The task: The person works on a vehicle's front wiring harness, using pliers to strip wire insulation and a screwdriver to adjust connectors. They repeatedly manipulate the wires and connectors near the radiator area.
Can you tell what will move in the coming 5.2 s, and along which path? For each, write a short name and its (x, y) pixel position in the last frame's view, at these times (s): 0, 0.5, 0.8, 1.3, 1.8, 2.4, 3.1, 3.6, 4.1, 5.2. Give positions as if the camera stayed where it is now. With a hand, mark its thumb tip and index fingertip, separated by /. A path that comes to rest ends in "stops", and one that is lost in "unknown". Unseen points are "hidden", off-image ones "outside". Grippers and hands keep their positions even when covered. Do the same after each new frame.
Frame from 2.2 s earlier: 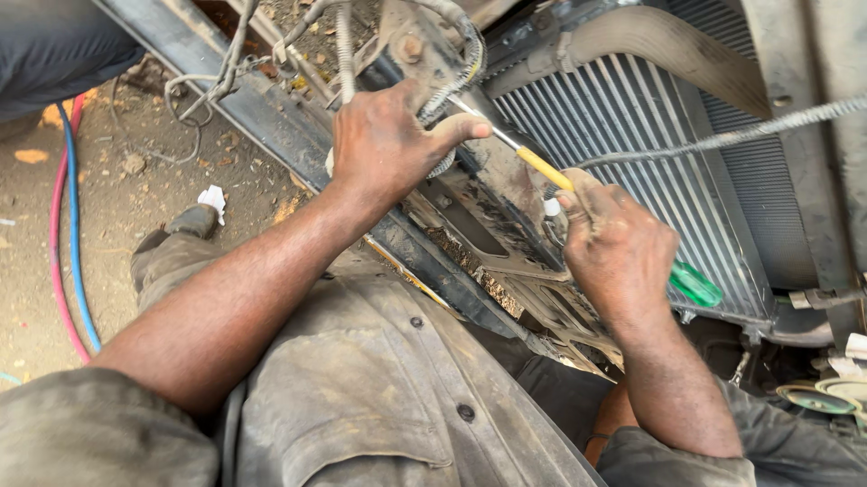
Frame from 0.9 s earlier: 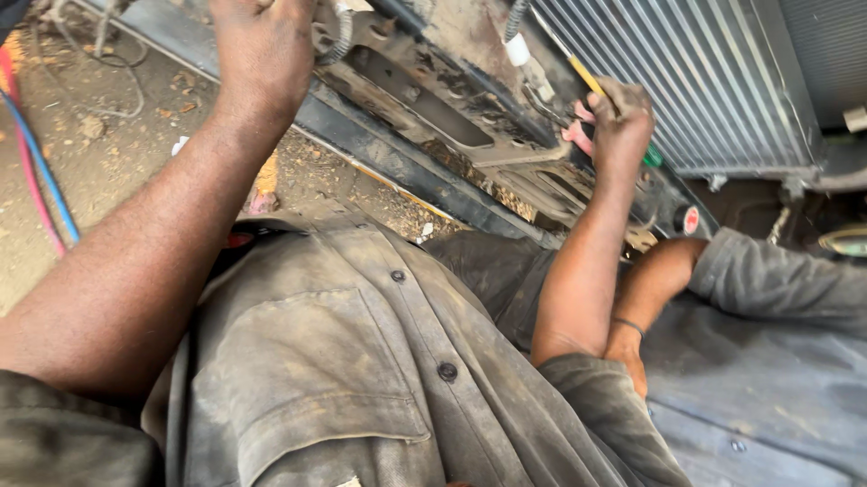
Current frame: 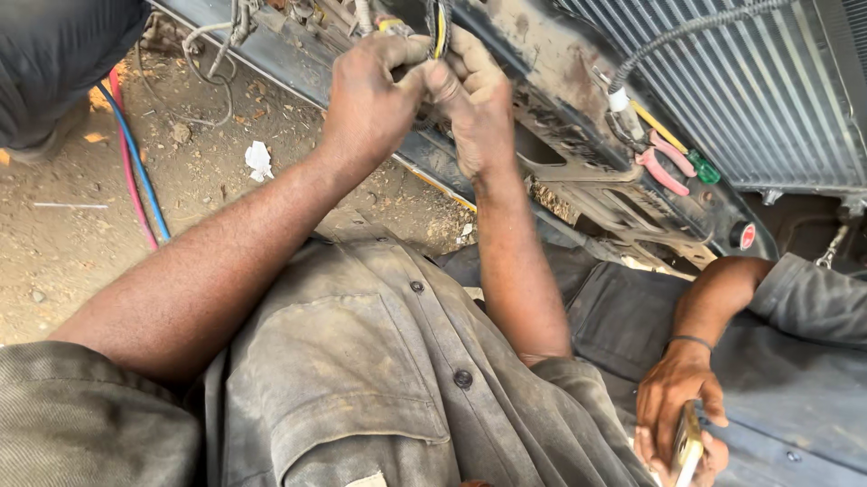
wiring harness with connectors: (438, 41) (428, 54) (426, 63) (430, 49) (425, 61) (400, 72) (383, 75) (364, 184) (378, 182) (395, 151)
left hand: (427, 65)/(423, 43) (412, 53)/(414, 49) (407, 45)/(409, 36) (414, 55)/(411, 50) (410, 63)/(413, 48) (384, 44)/(393, 47) (383, 25)/(365, 17) (345, 161)/(316, 164) (370, 145)/(380, 154) (433, 93)/(405, 85)
right hand: (434, 68)/(440, 20) (414, 86)/(434, 44) (427, 84)/(449, 57) (427, 74)/(441, 54) (420, 84)/(415, 64) (405, 96)/(400, 82) (370, 106)/(373, 110) (402, 205)/(372, 182) (409, 173)/(399, 162) (434, 108)/(424, 111)

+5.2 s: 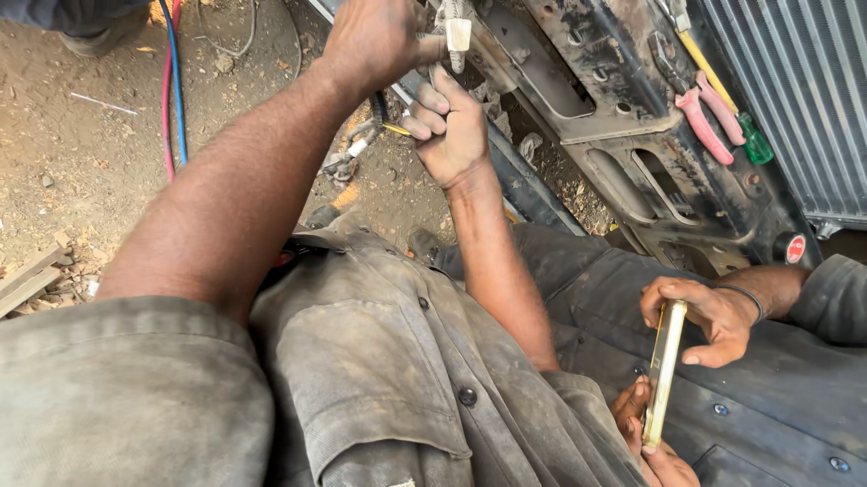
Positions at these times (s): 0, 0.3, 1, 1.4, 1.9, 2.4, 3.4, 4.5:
wiring harness with connectors: (400, 119) (406, 116) (416, 103) (418, 83) (401, 67) (411, 77) (410, 70) (384, 40)
left hand: (443, 50)/(411, 40) (444, 41)/(402, 43) (373, 54)/(378, 42) (404, 109)/(404, 91) (382, 80)/(386, 78) (401, 101)/(401, 85) (380, 60)/(375, 50) (351, 60)/(369, 63)
right hand: (444, 67)/(432, 71) (442, 67)/(424, 72) (438, 103)/(431, 47) (422, 92)/(434, 38) (415, 88)/(434, 41) (429, 80)/(422, 59) (430, 87)/(422, 70) (385, 121)/(380, 99)

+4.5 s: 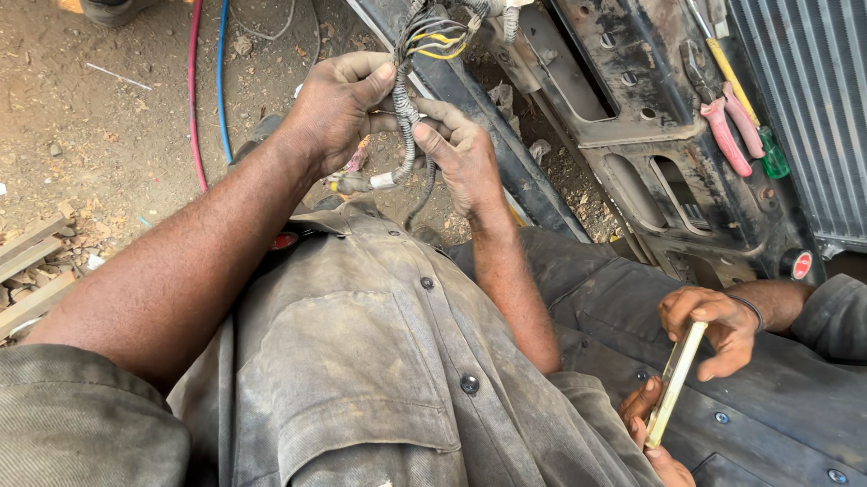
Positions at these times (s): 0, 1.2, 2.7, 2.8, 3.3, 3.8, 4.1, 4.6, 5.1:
wiring harness with connectors: (423, 51) (419, 95) (415, 122) (418, 120) (442, 141) (445, 139) (438, 115) (423, 124) (443, 117)
left hand: (390, 66)/(405, 71) (400, 60)/(390, 84) (419, 103)/(415, 87) (419, 101)/(417, 94) (449, 105)/(447, 106) (444, 110)/(439, 88) (433, 153)/(431, 106) (407, 103)/(405, 119) (452, 132)/(431, 112)
right hand: (416, 128)/(411, 107) (457, 86)/(432, 91) (430, 108)/(451, 88) (450, 107)/(459, 92) (521, 105)/(497, 105) (453, 143)/(440, 120) (444, 122)/(439, 101) (438, 117)/(423, 107) (463, 119)/(448, 129)

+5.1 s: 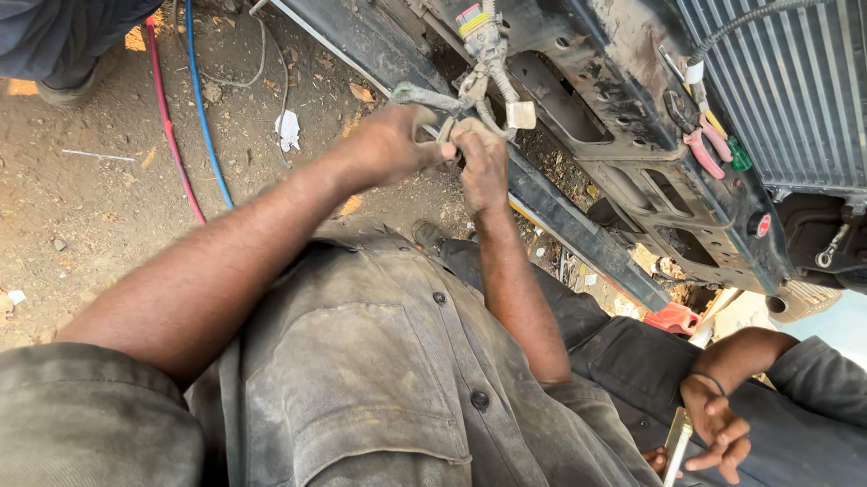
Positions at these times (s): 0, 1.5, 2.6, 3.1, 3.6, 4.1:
wiring harness with connectors: (442, 133) (434, 103) (436, 51) (446, 37) (434, 32) (446, 57)
left hand: (452, 149)/(429, 128) (437, 114)/(439, 107) (436, 89)/(451, 53) (429, 26)/(431, 22) (404, 14)/(411, 11) (440, 106)/(444, 97)
right hand: (462, 134)/(447, 144) (430, 141)/(439, 115) (489, 103)/(470, 86) (496, 72)/(476, 70) (487, 89)/(466, 73) (459, 95)/(448, 76)

